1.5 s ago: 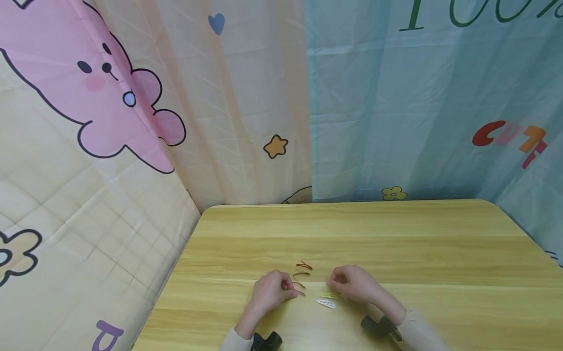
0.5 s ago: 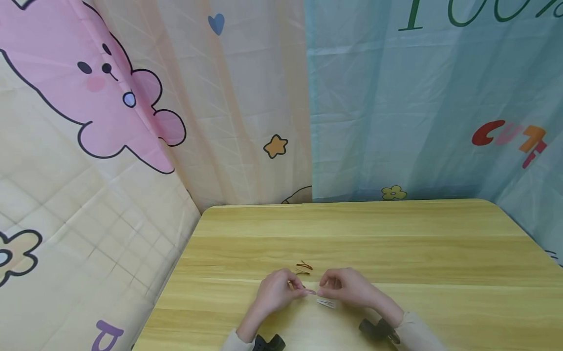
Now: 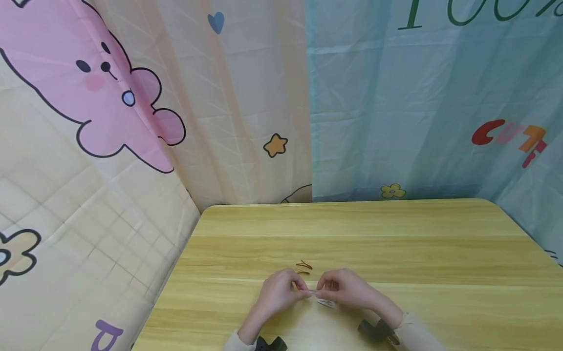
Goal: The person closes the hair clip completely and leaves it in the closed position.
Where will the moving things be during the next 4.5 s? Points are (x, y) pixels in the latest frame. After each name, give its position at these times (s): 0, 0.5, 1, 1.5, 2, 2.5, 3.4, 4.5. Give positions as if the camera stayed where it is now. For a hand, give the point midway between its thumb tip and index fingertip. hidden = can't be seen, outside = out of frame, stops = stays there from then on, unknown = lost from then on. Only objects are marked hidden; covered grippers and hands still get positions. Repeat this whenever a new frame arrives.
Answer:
left hand: (307, 297) (309, 294) (308, 285) stops

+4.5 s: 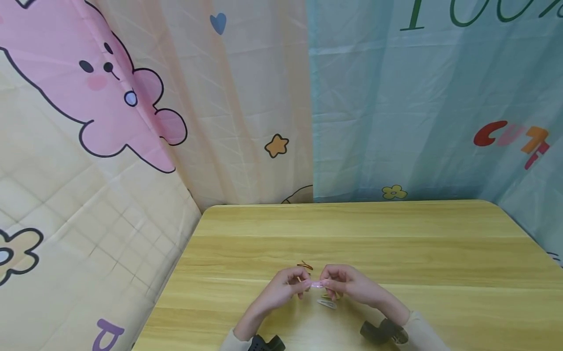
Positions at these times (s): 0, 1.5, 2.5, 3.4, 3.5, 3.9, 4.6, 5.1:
left hand: (310, 288) (309, 285) (310, 286) (308, 285) (305, 284) (295, 279) (296, 282) (298, 284)
right hand: (321, 287) (321, 285) (321, 287) (321, 285) (322, 286) (327, 289) (331, 293) (332, 293)

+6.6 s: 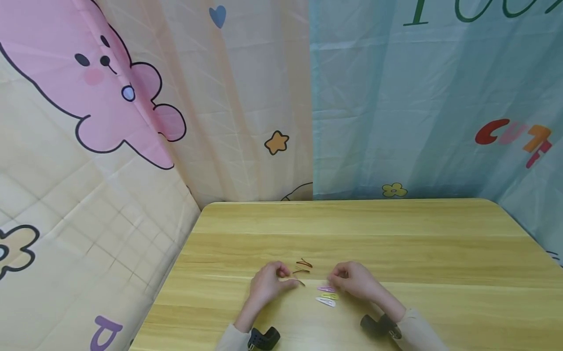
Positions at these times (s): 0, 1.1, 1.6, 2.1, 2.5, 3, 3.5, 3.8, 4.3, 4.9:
orange hair clip: (300, 282) (300, 282) (299, 280) (298, 281) (301, 283) (306, 284) (310, 286) (312, 288) (313, 287) (314, 283)
left hand: (292, 281) (292, 286) (290, 286) (291, 287) (293, 290) (298, 291) (304, 293) (308, 296) (309, 294) (310, 287)
right hand: (329, 282) (327, 283) (327, 283) (327, 283) (326, 283) (322, 285) (316, 291) stops

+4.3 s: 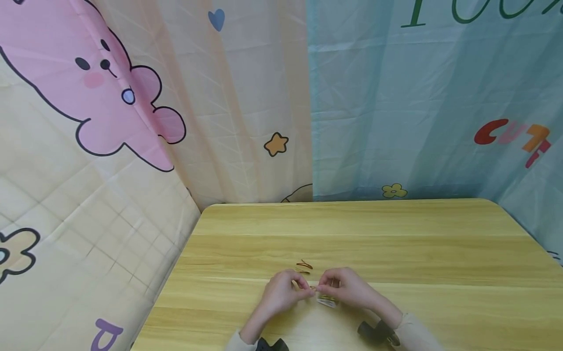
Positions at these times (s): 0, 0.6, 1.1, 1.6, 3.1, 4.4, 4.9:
left hand: (310, 295) (310, 288) (312, 284) stops

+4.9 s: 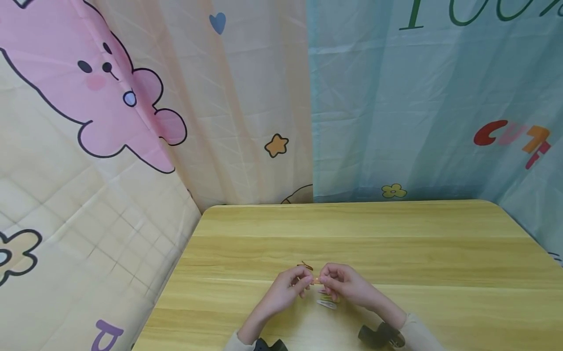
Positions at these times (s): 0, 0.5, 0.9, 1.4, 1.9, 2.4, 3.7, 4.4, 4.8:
orange hair clip: (316, 281) (315, 280) (316, 279) (317, 276) (324, 274) (327, 280) (328, 284) stops
left hand: (311, 284) (311, 282) (311, 281) (309, 279) (301, 271) (301, 272) (299, 276) (295, 276) (293, 275)
right hand: (320, 285) (318, 283) (320, 282) (324, 278) (330, 275) (333, 281) stops

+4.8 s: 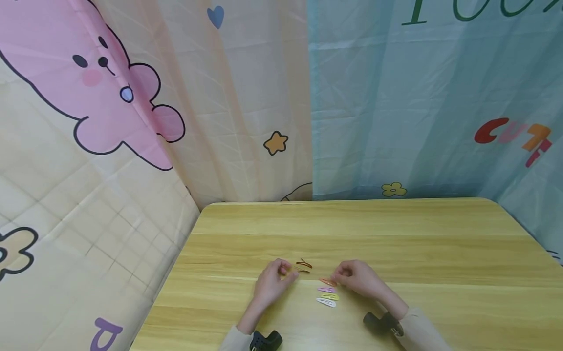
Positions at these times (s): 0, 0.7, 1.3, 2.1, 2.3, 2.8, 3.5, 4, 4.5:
dark red hair clip: (303, 272) (303, 272) (301, 272) (302, 272) (302, 271) (302, 272) (302, 273) (313, 280) (317, 281)
left hand: (292, 273) (295, 275) (295, 276) (294, 278) (294, 278) (295, 279) (294, 278) (304, 284) (309, 287)
right hand: (332, 280) (333, 281) (332, 281) (332, 281) (332, 281) (331, 281) (331, 281) (327, 276) (321, 279)

